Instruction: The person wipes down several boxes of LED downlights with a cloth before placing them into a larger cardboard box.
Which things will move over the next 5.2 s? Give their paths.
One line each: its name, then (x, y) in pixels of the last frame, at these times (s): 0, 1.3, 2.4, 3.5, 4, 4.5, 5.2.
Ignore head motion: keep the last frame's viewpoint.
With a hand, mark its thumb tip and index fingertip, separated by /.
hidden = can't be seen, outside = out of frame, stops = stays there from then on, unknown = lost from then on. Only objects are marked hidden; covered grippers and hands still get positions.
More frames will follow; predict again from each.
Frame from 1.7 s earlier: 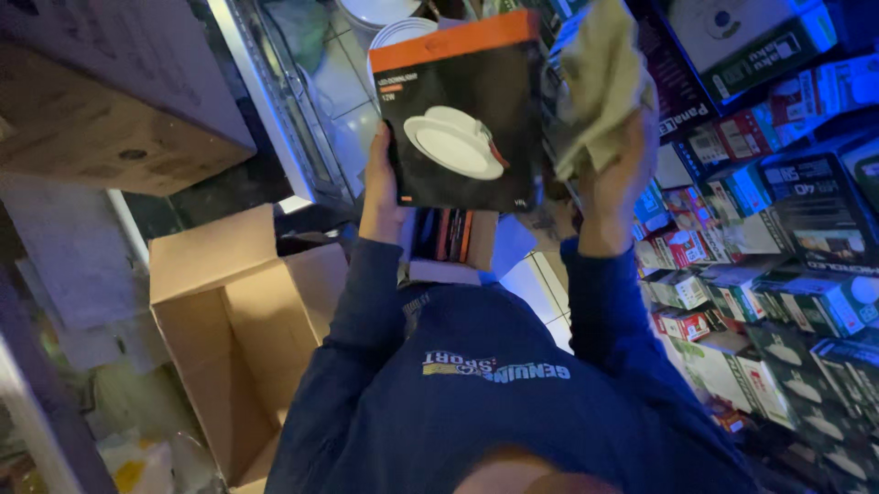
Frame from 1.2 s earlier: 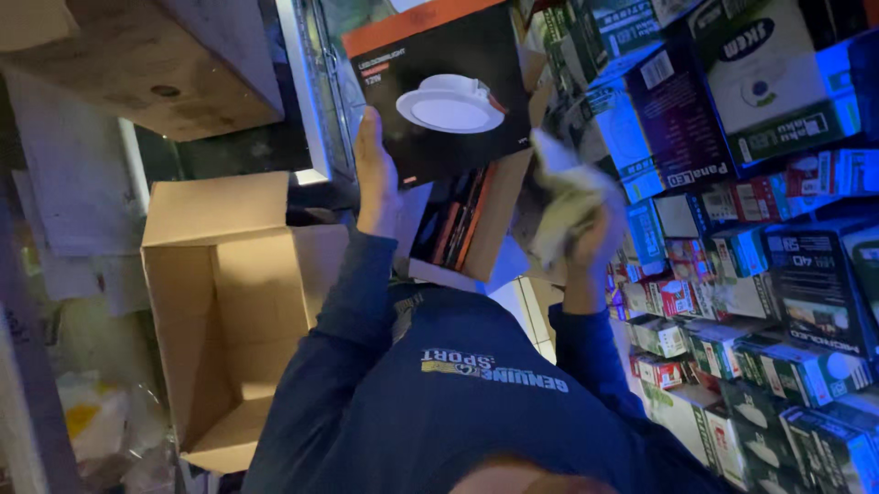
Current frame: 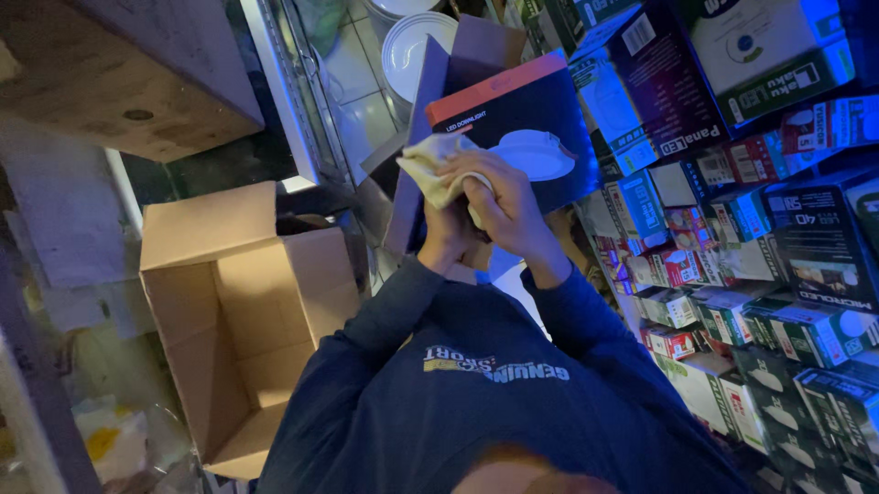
black and orange LED downlight box: (515, 137) (466, 80) (466, 79) (460, 65) (537, 74) (486, 126) (474, 93)
pale yellow wiping cloth: (439, 165) (469, 179) (554, 74) (506, 109) (540, 192) (642, 120) (626, 102)
left hand: (446, 174)/(460, 157) (419, 119)/(420, 99) (409, 108)/(445, 88) (476, 122)/(446, 89) (471, 94)/(460, 53) (432, 113)/(435, 99) (426, 138)/(390, 110)
right hand: (469, 181)/(452, 182) (476, 224)/(462, 204) (536, 116)/(545, 62) (468, 211)/(496, 124) (521, 180)/(574, 124) (647, 147)/(659, 128) (640, 147)/(646, 97)

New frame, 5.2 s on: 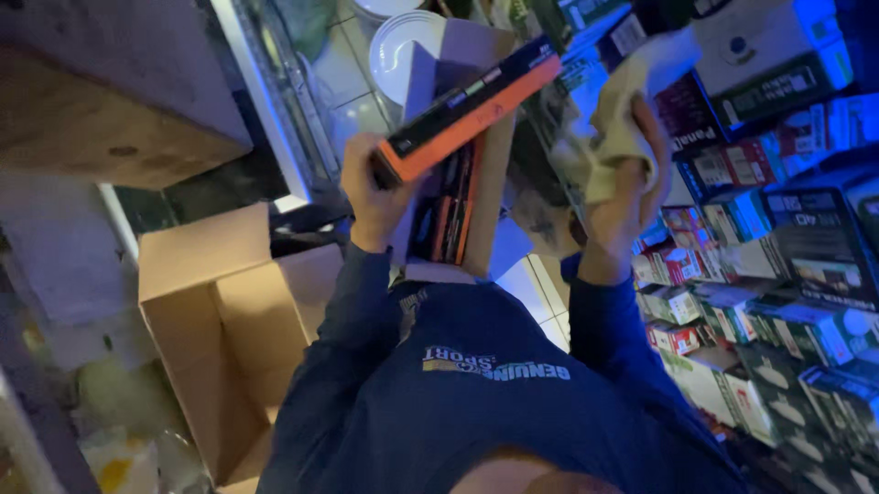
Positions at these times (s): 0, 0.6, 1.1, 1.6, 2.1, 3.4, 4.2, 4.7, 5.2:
black and orange LED downlight box: (467, 113) (462, 115) (491, 121) (531, 176) (510, 127) (645, 85) (649, 94) (608, 122) outside
pale yellow wiping cloth: (621, 117) (495, 219) (515, 234) (545, 271) (551, 260) (654, 171) (654, 180) (617, 211) (560, 234)
left hand: (422, 160)/(384, 135) (429, 166)/(400, 145) (436, 158)/(443, 141) (466, 182)/(459, 151) (459, 169)/(447, 141) (638, 162)/(620, 111) (636, 156)/(615, 105) (591, 167)/(575, 138) (522, 84)/(483, 24)
right hand: (638, 161)/(642, 109) (570, 204)/(531, 198) (529, 212)/(546, 171) (591, 198)/(576, 171) (593, 215)/(562, 197) (649, 160)/(682, 145) (636, 172)/(697, 156) (607, 198)/(645, 178) (568, 205)/(613, 174)

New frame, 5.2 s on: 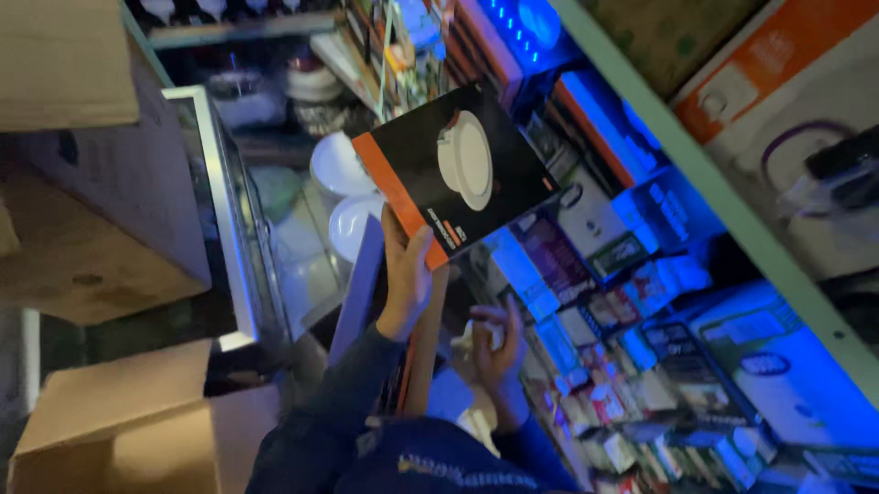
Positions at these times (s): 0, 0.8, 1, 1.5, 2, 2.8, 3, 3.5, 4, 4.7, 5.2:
black and orange LED downlight box: (456, 167) (450, 42) (458, 27) (493, 24) (500, 24) (533, 12) (538, 14) (538, 14) (538, 14) hidden hidden
pale yellow wiping cloth: (474, 346) (451, 350) (449, 349) (449, 336) (452, 333) (469, 334) (472, 335) (474, 336) (469, 335) (427, 358) (405, 343)
left hand: (428, 230)/(402, 192) (425, 75)/(412, 55) (434, 56)/(421, 37) (463, 42)/(433, 49) (494, 33)/(453, 34) (538, 53)/(525, 21) (534, 47)/(483, 45) (536, 53)/(504, 56) (500, 107)/(479, 79) (404, 305)/(408, 291) (394, 330)/(388, 326)
right hand: (479, 321)/(509, 296) (454, 323)/(462, 302) (454, 320)/(460, 300) (453, 314)/(459, 294) (454, 315)/(459, 296) (470, 318)/(475, 298) (473, 317)/(479, 299) (470, 325)/(475, 307) (473, 316)/(478, 301) (441, 328)/(440, 315) (417, 331)/(421, 314)

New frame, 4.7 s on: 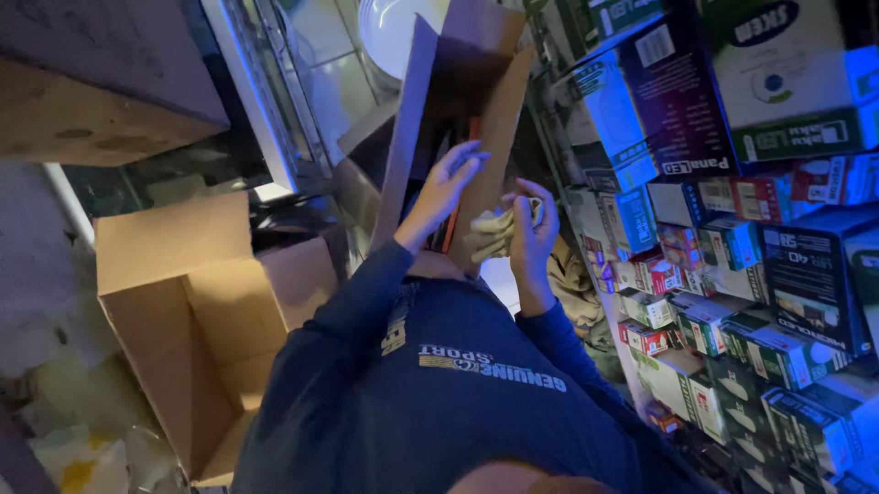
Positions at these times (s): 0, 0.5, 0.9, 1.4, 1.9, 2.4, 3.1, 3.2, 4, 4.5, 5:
black and orange LED downlight box: hidden hidden hidden hidden hidden (423, 144) (441, 119) (441, 125) (489, 234) (493, 276) (494, 287)
pale yellow wiping cloth: (497, 231) (462, 201) (451, 212) (448, 204) (441, 198) (442, 198) (456, 212) (465, 214) (589, 261) (540, 304) (535, 312)
left hand: (475, 161)/(479, 142) (446, 179)/(439, 172) (433, 164)/(416, 156) (436, 158)/(409, 136) (414, 166)/(411, 139) (417, 157)/(399, 142) (432, 158)/(415, 139) (430, 173)/(410, 151) (481, 263)/(465, 237) (505, 304)/(495, 274) (509, 312)/(504, 282)
right hand: (520, 200)/(520, 184) (478, 189)/(485, 169) (456, 199)/(462, 187) (442, 198)/(449, 195) (437, 197)/(448, 193) (439, 197)/(445, 197) (481, 213)/(473, 198) (495, 216)/(487, 198) (613, 255)/(636, 242) (521, 285)/(533, 283) (533, 293)/(536, 285)

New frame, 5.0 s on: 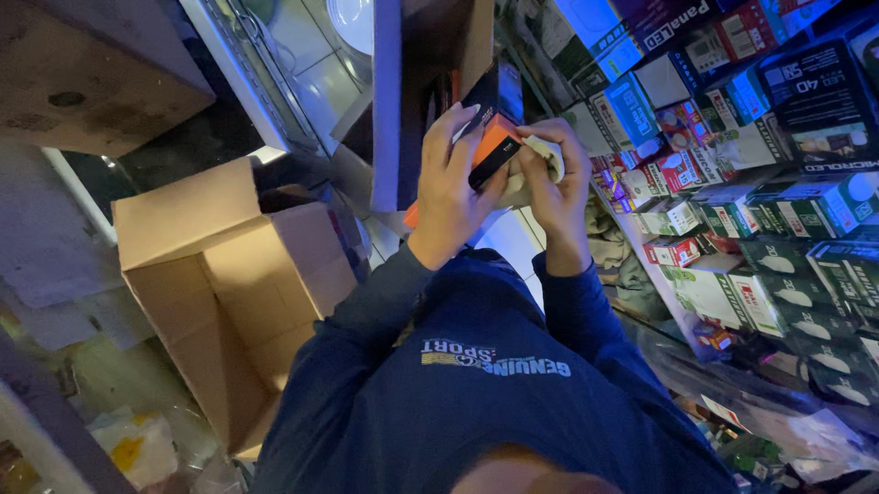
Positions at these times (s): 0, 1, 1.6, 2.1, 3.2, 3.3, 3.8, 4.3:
black and orange LED downlight box: (478, 137) (489, 127) (498, 128) (504, 141) (498, 148) (502, 145) (500, 135) (469, 137)
pale yellow wiping cloth: (533, 167) (590, 148) (561, 82) (615, 110) (589, 110) (615, 123) (603, 102) (540, 59)
left hand: (503, 169)/(483, 121) (496, 169)/(484, 125) (491, 184)/(478, 144) (487, 181)/(473, 140) (474, 190)/(457, 149) (477, 191)/(454, 146) (467, 173)/(447, 140) (434, 146)/(415, 133)
right hand: (525, 148)/(526, 137) (592, 127)/(625, 102) (555, 87)/(544, 57) (649, 75)/(645, 54) (581, 92)/(586, 82) (634, 86)/(641, 77) (620, 69)/(631, 57) (536, 90)/(540, 56)

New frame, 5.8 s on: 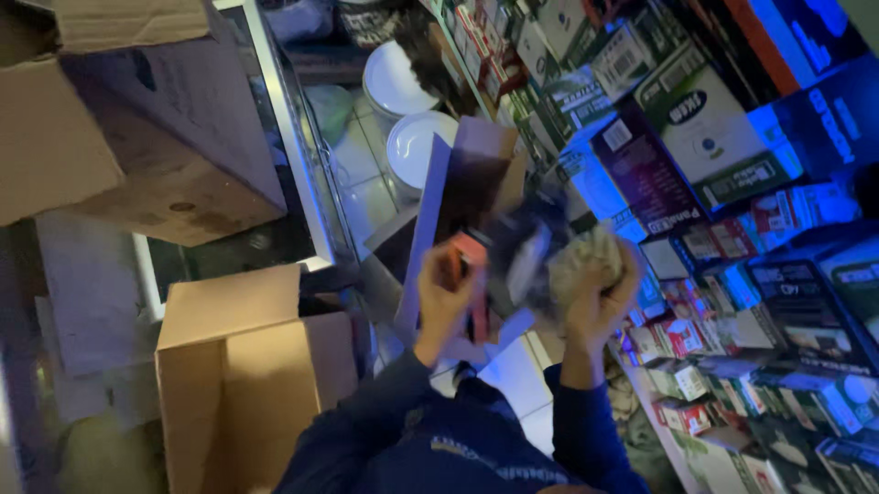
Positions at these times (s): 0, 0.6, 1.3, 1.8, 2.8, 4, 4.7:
black and orange LED downlight box: (511, 263) (551, 321) (598, 362) (654, 357) (607, 278) (580, 262) (575, 250)
pale yellow wiping cloth: (584, 268) (573, 307) (615, 342) (633, 373) (737, 394) (688, 337) (695, 386)
left hand: (479, 270)/(459, 249) (517, 310)/(524, 285) (595, 340)/(589, 312) (619, 315)/(625, 296) (514, 241)/(539, 225) (510, 228)/(545, 229) (520, 208)/(556, 213)
right hand: (590, 261)/(608, 245) (568, 316)/(574, 296) (612, 349)/(618, 333) (629, 388)/(633, 366) (736, 396)/(767, 385) (673, 342)/(704, 325) (714, 397)/(741, 377)

